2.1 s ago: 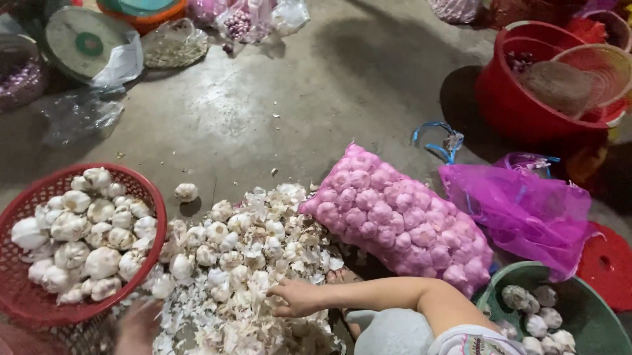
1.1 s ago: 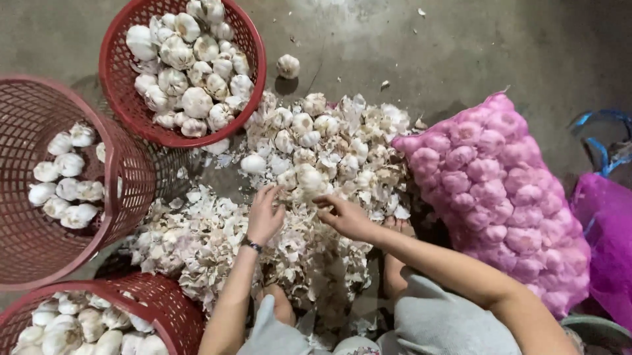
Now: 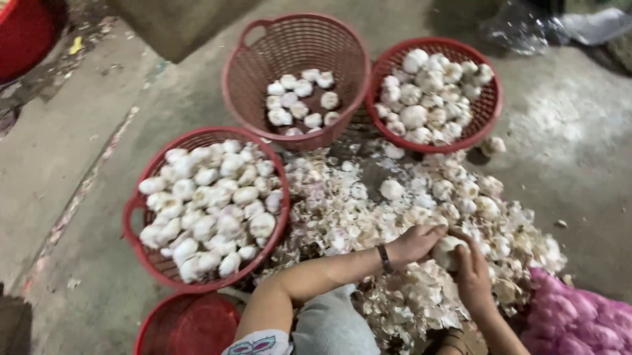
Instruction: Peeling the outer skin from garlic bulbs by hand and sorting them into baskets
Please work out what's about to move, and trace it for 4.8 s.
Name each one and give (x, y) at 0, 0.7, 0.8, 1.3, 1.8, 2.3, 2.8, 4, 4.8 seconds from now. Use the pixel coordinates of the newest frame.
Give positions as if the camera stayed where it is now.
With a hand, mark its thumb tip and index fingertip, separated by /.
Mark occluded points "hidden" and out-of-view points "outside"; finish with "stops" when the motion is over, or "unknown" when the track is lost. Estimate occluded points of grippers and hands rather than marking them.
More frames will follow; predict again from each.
white garlic bulb: (447, 252) (393, 227) (384, 229) (371, 241) (271, 164) (253, 115) stops
white garlic bulb: (392, 189) (392, 189) (392, 189) (392, 189) (392, 189) (360, 191) (381, 212) hidden hidden
white garlic bulb: (393, 150) (393, 150) (393, 150) (393, 150) (393, 150) (393, 150) (393, 150) (346, 162) (402, 217)
left hand: (443, 230)/(454, 236) (394, 258)/(394, 209) (379, 260)/(380, 220) (357, 254)/(364, 240) (314, 172)/(302, 150) (368, 202)/(365, 187) (360, 204)/(367, 207) (332, 178)/(331, 158) (378, 248)/(375, 222)
right hand: (460, 245)/(450, 233) (407, 223)/(398, 207) (384, 233)/(382, 210) (394, 249)/(383, 227) (385, 243)/(381, 231) (398, 214)/(395, 210) (390, 212)/(380, 207) unknown

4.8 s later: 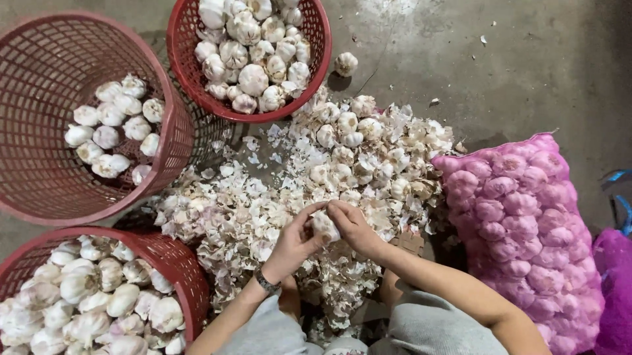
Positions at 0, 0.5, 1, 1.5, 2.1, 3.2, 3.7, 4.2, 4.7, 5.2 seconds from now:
white garlic bulb: (324, 225) (329, 227) (110, 141) hidden hidden hidden hidden hidden hidden hidden
white garlic bulb: hidden hidden (382, 161) (339, 210) (327, 225) (86, 138) (96, 171) stops
white garlic bulb: hidden hidden hidden (364, 173) (364, 173) (353, 173) (333, 210) (336, 219) (326, 214) (330, 220)
left hand: (329, 236)/(321, 205) (330, 238)/(333, 212) (182, 177)/(201, 148) (340, 226)/(329, 197) (319, 222)/(326, 209) (254, 192)/(267, 176) (329, 224)/(332, 200) (334, 233)/(332, 232) (316, 210)/(317, 209) (324, 218)/(333, 227)
right hand: (330, 206)/(331, 224) (331, 203)/(324, 217) (370, 179)/(372, 157) (342, 197)/(341, 199) (342, 205)/(342, 195) (348, 180)/(360, 169) (343, 196)/(333, 200) (331, 216)/(323, 214) (333, 214)/(324, 204) (336, 208)/(325, 210)

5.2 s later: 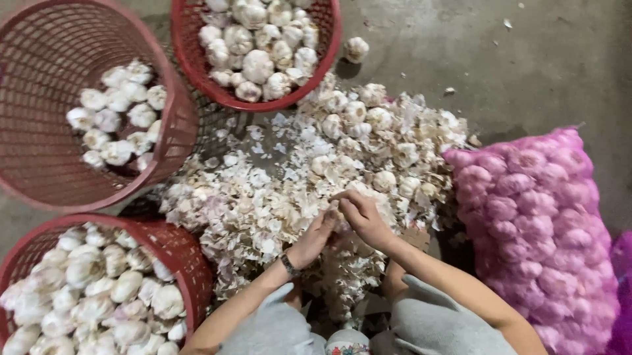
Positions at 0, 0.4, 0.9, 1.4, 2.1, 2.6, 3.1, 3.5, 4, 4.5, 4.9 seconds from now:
white garlic bulb: (338, 212) (290, 207) (77, 119) (87, 89) stops
white garlic bulb: (383, 181) (383, 181) (388, 181) (356, 208) (339, 205) (340, 206) (220, 177) (96, 126) hidden hidden hidden
white garlic bulb: hidden hidden hidden (347, 165) (347, 165) (347, 165) (347, 165) (349, 178) (337, 207) (340, 221) (106, 178)
left hand: (333, 209)/(342, 217) (276, 201)/(287, 200) (317, 197)/(322, 186) (347, 226)/(346, 193) (316, 198)/(331, 192) (340, 222)/(334, 198) (238, 191)/(236, 162) (307, 199)/(305, 184) (336, 218)/(333, 197) (333, 211)/(332, 208) (295, 160)/(301, 154)
right hand: (345, 199)/(334, 200) (342, 217)/(349, 226) (378, 194)/(381, 183) (354, 184)/(359, 202) (342, 205)/(332, 205) (340, 205)/(339, 213) (338, 196)/(344, 197) (351, 189)/(345, 172) (347, 195)/(344, 208) (342, 204)/(340, 213) (346, 207)/(348, 198)

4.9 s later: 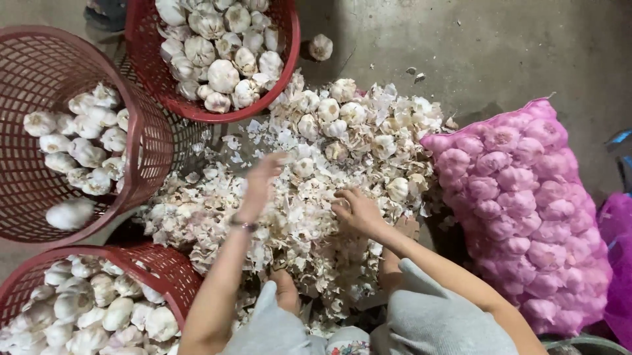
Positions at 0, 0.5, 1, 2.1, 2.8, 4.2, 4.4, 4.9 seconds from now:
white garlic bulb: (69, 213) (98, 186) (98, 186) (98, 186) (98, 186) hidden hidden hidden
white garlic bulb: (303, 167) (318, 197) (325, 208) (339, 221) (335, 225) (86, 167) hidden hidden
left hand: (272, 166)/(278, 160) (321, 209)/(317, 184) (303, 206)/(313, 201) (334, 233)/(325, 233) (330, 230)/(321, 238) (308, 205)/(311, 181) (304, 224)/(308, 195) (230, 206)/(227, 187)
right hand: (332, 207)/(334, 197) (333, 195)/(328, 193) (328, 216)/(321, 200) (349, 212)/(328, 198) (342, 211)/(321, 201) (338, 222)/(327, 213) (340, 216)/(327, 205) (364, 178)/(353, 163)

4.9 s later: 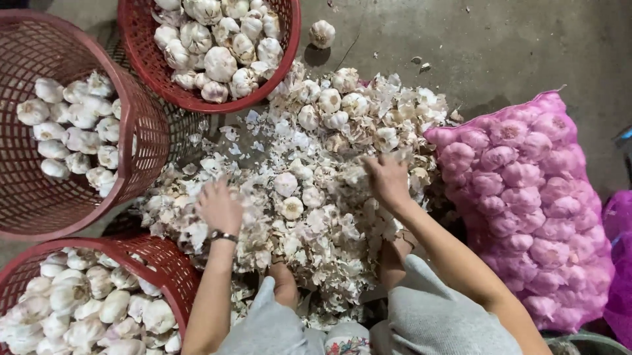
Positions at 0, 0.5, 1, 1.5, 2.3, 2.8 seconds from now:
white garlic bulb: (285, 183) (307, 200) (325, 218) (316, 210) (189, 163) hidden
left hand: (233, 199)/(230, 179) (312, 215)/(312, 186) (326, 226)/(319, 196) (313, 212)/(319, 197) (270, 220)/(265, 195) (283, 214)/(282, 190)
right hand: (370, 173)/(359, 157) (326, 196)/(325, 200) (323, 196)/(332, 215) (314, 220)/(320, 214) (325, 214)/(324, 211) (318, 199)/(307, 205)

